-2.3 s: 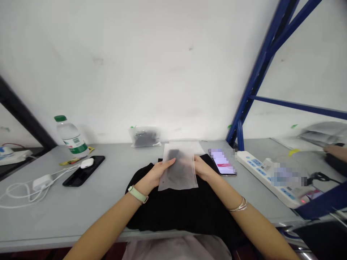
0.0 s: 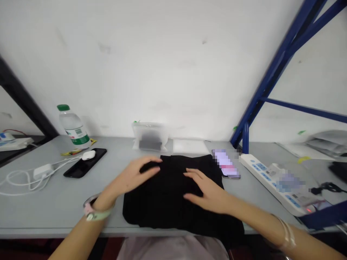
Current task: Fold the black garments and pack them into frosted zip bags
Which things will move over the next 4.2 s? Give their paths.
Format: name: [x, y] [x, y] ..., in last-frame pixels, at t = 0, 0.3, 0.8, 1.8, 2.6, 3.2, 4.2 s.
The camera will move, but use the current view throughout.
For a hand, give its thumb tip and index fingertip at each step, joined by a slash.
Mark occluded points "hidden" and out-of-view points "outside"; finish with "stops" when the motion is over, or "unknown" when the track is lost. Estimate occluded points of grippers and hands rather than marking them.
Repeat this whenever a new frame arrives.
left hand: [156, 169]/[159, 161] [155, 244]/[168, 195] [147, 229]/[161, 204] [145, 187]/[143, 185] [158, 215]/[167, 193] [154, 163]/[152, 163] [177, 177]/[182, 154]
right hand: [188, 196]/[183, 174] [215, 238]/[197, 198] [234, 230]/[216, 210] [216, 185]/[222, 181] [209, 214]/[201, 189] [211, 165]/[209, 163] [227, 185]/[222, 187]

